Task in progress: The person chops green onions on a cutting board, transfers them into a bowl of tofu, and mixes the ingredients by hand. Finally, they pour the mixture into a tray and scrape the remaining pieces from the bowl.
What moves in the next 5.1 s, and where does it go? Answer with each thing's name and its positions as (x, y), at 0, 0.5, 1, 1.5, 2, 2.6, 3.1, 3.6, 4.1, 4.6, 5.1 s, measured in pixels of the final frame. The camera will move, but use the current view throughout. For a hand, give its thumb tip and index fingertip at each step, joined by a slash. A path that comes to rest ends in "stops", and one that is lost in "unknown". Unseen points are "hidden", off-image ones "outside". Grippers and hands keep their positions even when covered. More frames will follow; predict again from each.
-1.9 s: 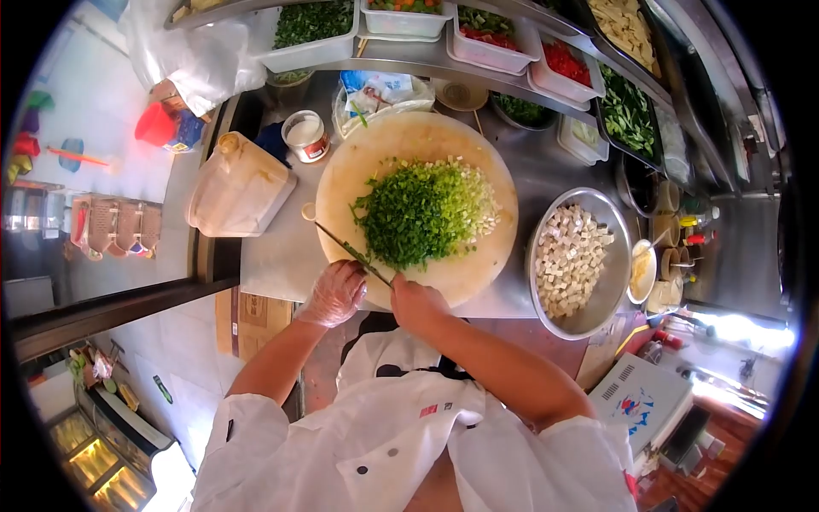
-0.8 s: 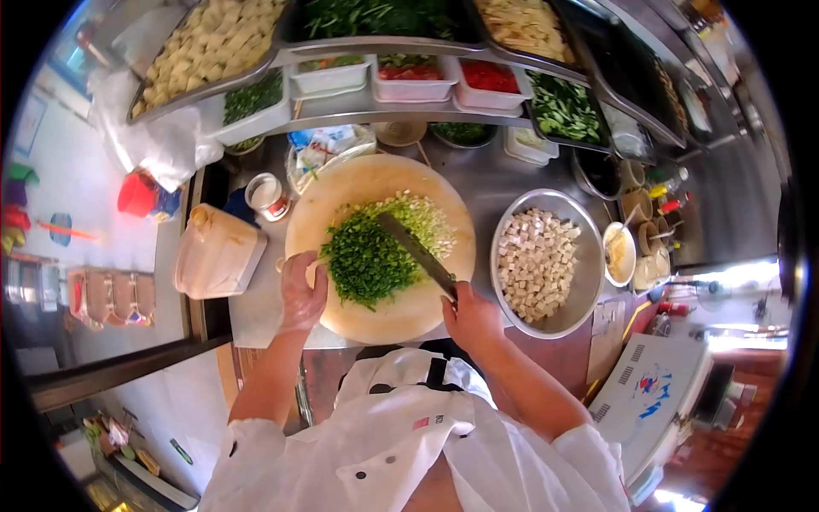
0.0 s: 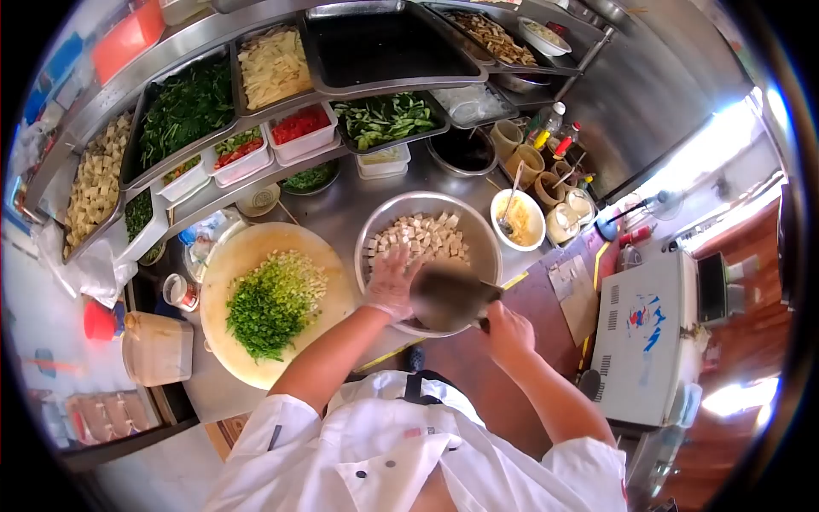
cleaver with wooden handle: (452, 296) (446, 265) (355, 305) (316, 286) (354, 293) (358, 277) (341, 274) (301, 306) (293, 321) (329, 325) (300, 335)
white plastic tub of chopped greens: (143, 220) (143, 220) (143, 220) (143, 220) (143, 246) (143, 236) (141, 225) stops
left hand: (425, 304)/(421, 259) (295, 325)/(263, 292) (152, 354)/(116, 333) (129, 253)/(142, 260) (140, 275)/(146, 277) (138, 263)/(145, 267) (254, 368)/(219, 341) (296, 349)/(247, 315) (298, 347)/(257, 310) (306, 352)/(274, 314) (295, 331)/(284, 322)
right hand: (485, 329)/(495, 317) (478, 302)/(488, 282) (365, 327)/(375, 304) (332, 331)/(348, 313) (373, 339)/(384, 325) (380, 320)/(385, 311) (351, 313)/(360, 301) (315, 350)/(322, 335) (309, 362)/(313, 350) (342, 357)/(346, 364) (299, 370)/(306, 377)

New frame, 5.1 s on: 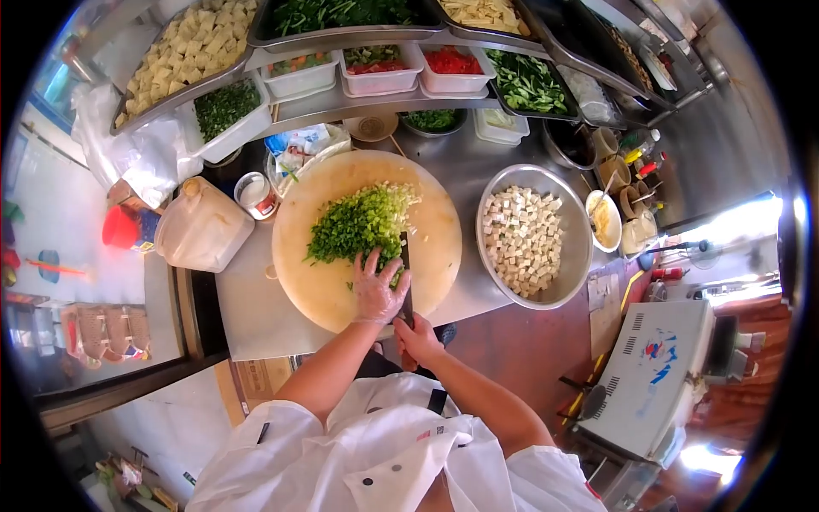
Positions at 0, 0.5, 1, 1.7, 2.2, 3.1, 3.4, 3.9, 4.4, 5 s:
cleaver with wooden handle: (406, 279) (405, 291) (440, 287) (598, 295) (555, 260) (401, 252) (436, 260) (399, 269) (395, 288) (485, 279)
left hand: (407, 274)/(399, 261) (404, 274)/(398, 266) (449, 271)/(446, 263) (574, 228)/(572, 211) (401, 229)/(390, 223) (384, 268)/(348, 230) (389, 305)/(364, 252) (404, 270)/(390, 242) (390, 269)/(381, 260) (501, 261)/(499, 250)
right hand: (395, 318)/(398, 327) (400, 329)/(404, 333) (440, 330)/(439, 332) (596, 326)/(597, 335) (568, 305)/(570, 310) (419, 294)/(426, 280) (454, 300)/(456, 308) (401, 309)/(404, 315) (397, 327)/(399, 328) (492, 325)/(492, 325)

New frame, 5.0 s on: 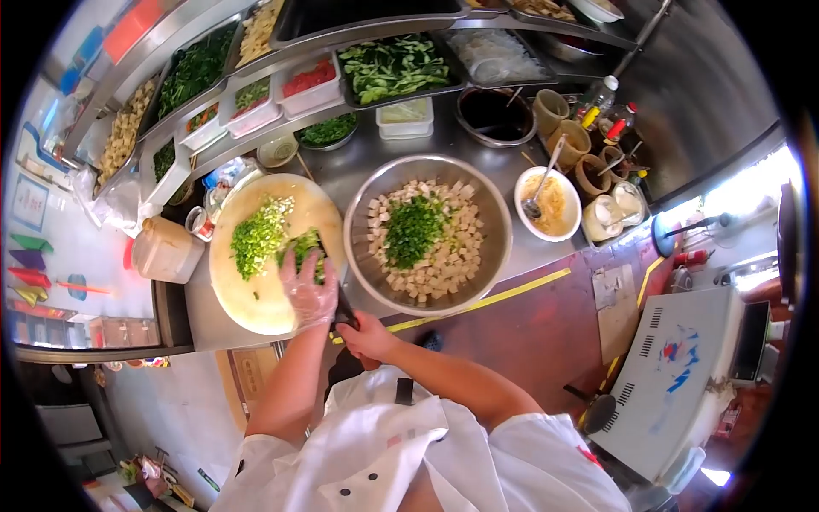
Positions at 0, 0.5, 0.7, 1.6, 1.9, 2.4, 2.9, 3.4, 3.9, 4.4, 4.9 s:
cleaver with wooden handle: (330, 282) (494, 311) (522, 306) (471, 248) (443, 246) (338, 231) (328, 260) (310, 248) (309, 247) (306, 211) (272, 236)
small tan bowl: (278, 150) (278, 150) (278, 150) (278, 150) (278, 150) (279, 158) (205, 294) (204, 311) (214, 311) (204, 311) (204, 311)
left hand: (325, 263)/(316, 252) (458, 238)/(455, 220) (465, 220)/(461, 203) (271, 177)/(265, 175) (273, 152)/(266, 151) (257, 156)/(253, 162) (194, 314)/(199, 319) (195, 324)/(191, 323) (208, 311)/(208, 310) (226, 303)/(212, 287) (260, 261)/(228, 237)
right hand: (337, 327)/(344, 329) (499, 351)/(503, 356) (523, 348)/(523, 355) (472, 295)/(476, 306) (431, 296)/(434, 304) (335, 281)/(344, 290) (344, 298)/(354, 305) (315, 280)/(324, 286) (312, 281)/(321, 288) (311, 246)/(322, 239) (286, 270)/(293, 262)

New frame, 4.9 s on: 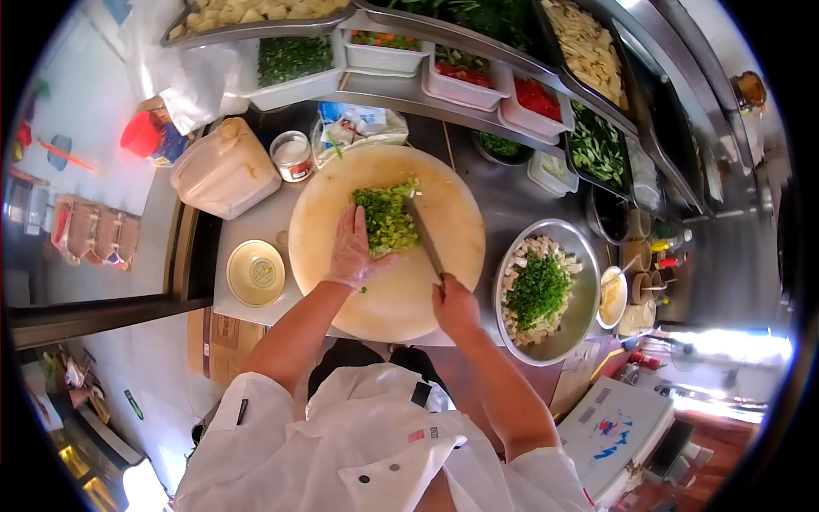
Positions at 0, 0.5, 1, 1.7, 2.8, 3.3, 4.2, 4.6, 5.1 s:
cleaver with wooden handle: (425, 238) (480, 220) (415, 251) (409, 272) (308, 292) (317, 292) (436, 179) (392, 225) (417, 261)
pile of chopped green onions: (386, 219) (381, 227) (378, 223) (380, 217) (368, 208) (368, 208) (390, 205) (383, 228) (382, 240)
left hand: (394, 259)/(356, 207) (385, 306)/(366, 242) (403, 294)/(376, 232) (414, 276)/(405, 238) (298, 270)/(288, 261) (268, 256)/(255, 249) (388, 206)/(371, 176) (393, 242)/(371, 198) (403, 278)/(392, 228)
right hand: (435, 287)/(442, 279) (477, 255)/(484, 254) (435, 292)/(441, 287) (405, 313)/(407, 319) (317, 334)/(325, 337) (344, 333)/(353, 337) (457, 224)/(466, 223) (418, 268)/(428, 269) (420, 304)/(423, 311)

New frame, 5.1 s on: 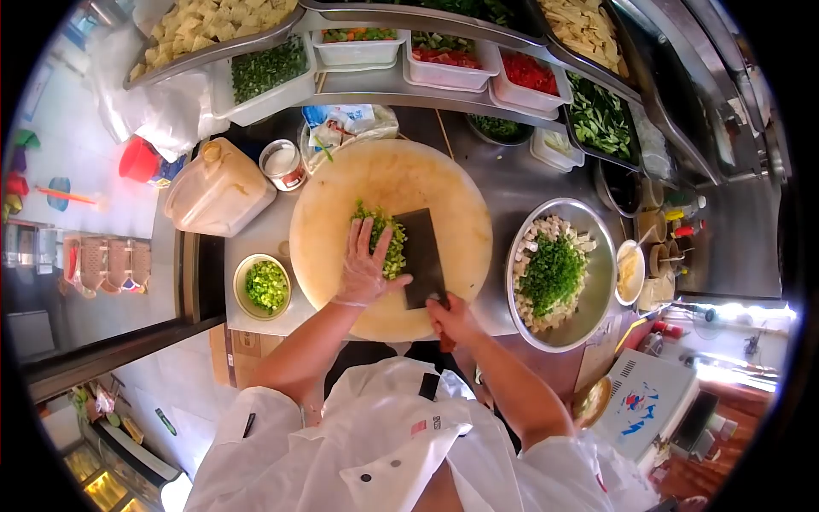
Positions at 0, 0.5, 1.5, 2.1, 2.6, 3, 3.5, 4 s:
cleaver with wooden handle: (421, 259) (398, 270) (288, 313) (359, 288) (449, 226) (405, 187) (465, 245) (457, 245)
pile of chopped green onions: (383, 241) (374, 234) (365, 219) (365, 219) (365, 219) (371, 218) (371, 245) (375, 244)
left hand: (408, 278)/(390, 228) (406, 263)/(395, 243) (267, 275)/(257, 270) (258, 277)/(259, 267) (246, 271)/(248, 265) (352, 212)/(345, 194) (380, 251)/(375, 218) (390, 253)/(375, 216)
right hand: (428, 302)/(432, 308) (389, 316)/(392, 320) (291, 346)/(298, 346) (380, 336)/(390, 340) (461, 273)/(473, 276) (431, 226)/(439, 222) (470, 290)/(475, 301) (457, 287)/(461, 298)

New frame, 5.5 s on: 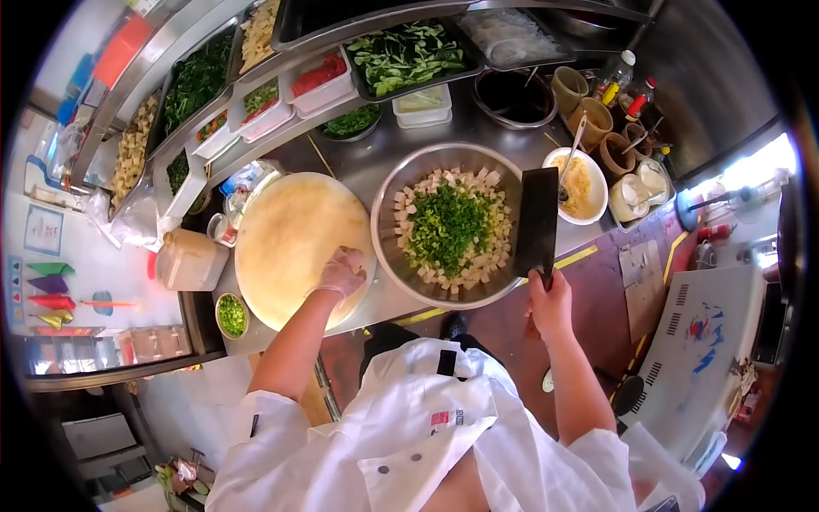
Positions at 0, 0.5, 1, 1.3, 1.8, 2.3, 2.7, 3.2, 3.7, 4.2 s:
cleaver with wooden handle: (537, 223) (549, 214) (305, 255) (299, 247) (306, 248) stops
small tan bowl: (232, 315) (232, 315) (232, 315) (230, 313) (283, 188) (287, 165) (290, 151) stops
clear disposable plastic glove: hidden hidden hidden hidden hidden hidden hidden hidden (531, 78) (461, 199)
left hand: (363, 270)/(358, 258) (370, 243)/(369, 222) (241, 338)/(245, 339) (235, 331)/(242, 330) (269, 205)/(274, 208) (300, 159)/(304, 158) (327, 174)/(332, 167) (481, 81)/(475, 68) (516, 78)/(514, 77) (463, 229)/(465, 224)
right hand: (533, 272)/(535, 283) (543, 266)/(550, 278) (327, 294)/(329, 267) (318, 275)/(314, 254) (317, 296)/(315, 278) (359, 331)/(365, 313) (437, 256)/(445, 248) (543, 94)/(539, 97) (577, 118)/(557, 116) (465, 215)/(468, 228)

